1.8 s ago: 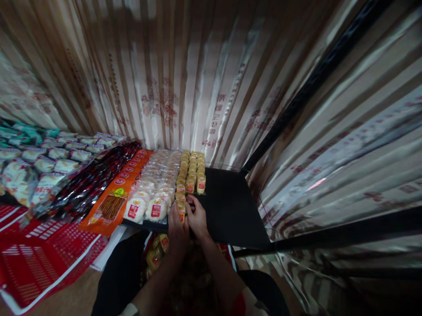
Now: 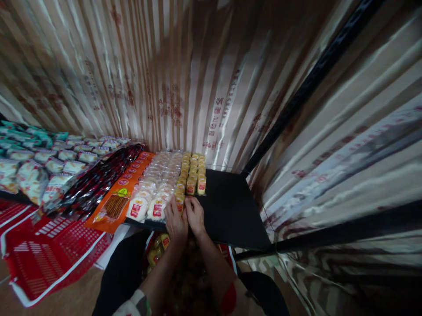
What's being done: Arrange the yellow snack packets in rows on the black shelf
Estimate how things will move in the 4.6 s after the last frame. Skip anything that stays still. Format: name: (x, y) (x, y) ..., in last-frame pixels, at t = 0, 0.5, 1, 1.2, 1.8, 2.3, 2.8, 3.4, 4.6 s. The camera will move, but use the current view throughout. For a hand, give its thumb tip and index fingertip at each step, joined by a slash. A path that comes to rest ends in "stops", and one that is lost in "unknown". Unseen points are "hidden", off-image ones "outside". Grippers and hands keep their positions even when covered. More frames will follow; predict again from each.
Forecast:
left hand: (183, 208)/(173, 197) (178, 214)/(177, 201) (180, 177)/(179, 179) (179, 177)/(180, 178) (182, 172)/(182, 172) (182, 173)/(182, 174) (179, 182)/(180, 182) (175, 223)/(179, 212) (175, 237)/(183, 230)
right hand: (188, 200)/(183, 202) (181, 202)/(183, 201) (181, 202)/(183, 202) (181, 202)/(183, 203) (182, 202)/(183, 200) (181, 202)/(182, 201) (183, 203)/(183, 202) (179, 204)/(181, 204) (188, 230)/(186, 225)

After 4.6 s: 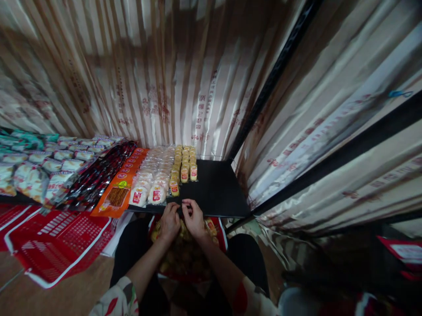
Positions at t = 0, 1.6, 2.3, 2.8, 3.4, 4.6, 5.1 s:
yellow snack packet with red label: hidden hidden (189, 229) (190, 213) (189, 185) (184, 183) (183, 181)
left hand: (174, 214)/(180, 209) (170, 240)/(177, 228) (182, 238)/(184, 235) (185, 217)/(186, 216) (192, 198)/(189, 189) (190, 193)/(189, 187) (186, 223)/(191, 220)
right hand: (185, 207)/(183, 203) (189, 229)/(185, 225) (191, 232)/(186, 224) (192, 218)/(191, 213) (192, 189)/(191, 185) (191, 189)/(187, 179) (191, 217)/(185, 214)

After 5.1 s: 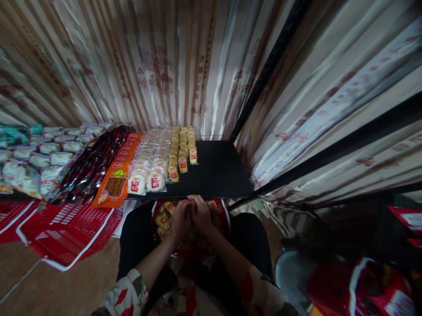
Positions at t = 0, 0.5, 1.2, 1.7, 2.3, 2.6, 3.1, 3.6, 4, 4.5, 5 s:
yellow snack packet with red label: hidden hidden hidden (194, 203) (197, 177) (197, 168) (196, 161) (192, 161) stops
left hand: (188, 208)/(194, 204) (171, 215)/(171, 206) (175, 218)/(182, 206) (192, 208)/(192, 204) (197, 178)/(199, 177) (195, 177)/(193, 169) (195, 177)/(194, 167) (194, 178)/(191, 165) (194, 178)/(192, 166) (195, 191)/(196, 177) (192, 192)/(195, 179)
right hand: (193, 201)/(187, 199) (178, 214)/(174, 208) (185, 215)/(179, 211) (195, 206)/(195, 196) (199, 181)/(199, 176) (200, 170)/(200, 166) (198, 163)/(198, 158) (196, 162)/(196, 157) (196, 162)/(196, 158) (197, 170)/(198, 162) (196, 170)/(196, 160)

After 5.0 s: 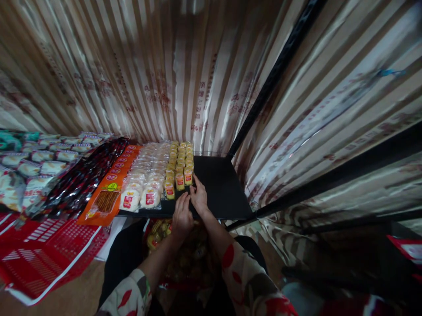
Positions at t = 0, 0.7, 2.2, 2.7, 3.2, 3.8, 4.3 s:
yellow snack packet with red label: hidden hidden (188, 244) (187, 234) (193, 196) (189, 180) (188, 180)
left hand: (187, 211)/(191, 196) (178, 260)/(182, 257) (177, 257)/(179, 251) (182, 233)/(185, 225) (188, 207)/(187, 194) (189, 197)/(191, 186) (186, 199)/(190, 188)
right hand: (192, 187)/(193, 176) (184, 265)/(179, 259) (198, 246)/(200, 229) (189, 239)/(186, 233) (194, 198)/(195, 193) (192, 184)/(192, 178) (190, 186)/(192, 179)

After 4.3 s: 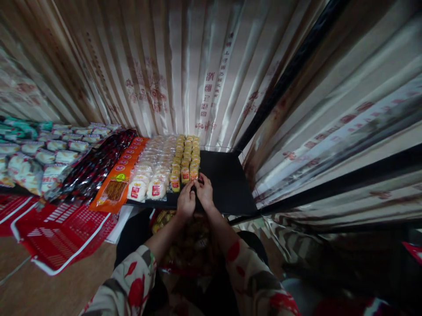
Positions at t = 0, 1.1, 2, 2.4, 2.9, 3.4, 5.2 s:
yellow snack packet with red label: hidden hidden (184, 224) (188, 211) (186, 182) stops
left hand: (191, 193)/(195, 183) (168, 240)/(175, 236) (180, 216)/(182, 215) (185, 210)/(185, 202) (186, 200)/(190, 190) (184, 201)/(188, 191) (178, 246)/(182, 239)

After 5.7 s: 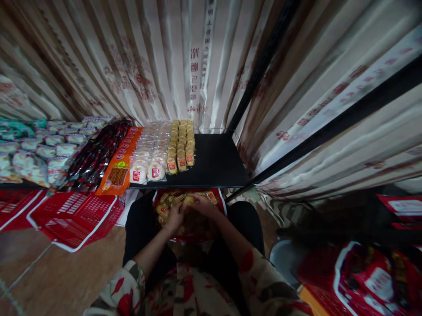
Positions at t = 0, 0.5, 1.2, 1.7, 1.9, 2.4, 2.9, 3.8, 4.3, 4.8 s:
yellow snack packet with red label: (188, 202) (193, 193) (196, 174) (191, 163) stops
yellow snack packet with red label: hidden hidden hidden hidden hidden hidden hidden hidden (189, 197) (192, 187)
left hand: (184, 207)/(186, 202) (188, 194)/(192, 192) (190, 171)/(189, 164) (190, 174)/(192, 166) (189, 174)/(192, 166) (188, 175)/(192, 167) (187, 179)/(192, 173) (181, 223)/(184, 216) (184, 202)/(185, 194) (189, 193)/(189, 192)
right hand: (188, 203)/(186, 197) (196, 194)/(198, 183) (198, 177)/(196, 173) (195, 164)/(195, 161) (194, 163)/(194, 160) (193, 163)/(195, 158) (195, 167)/(198, 160) (190, 221)/(186, 217) (196, 194)/(195, 196) (197, 186)/(196, 183)

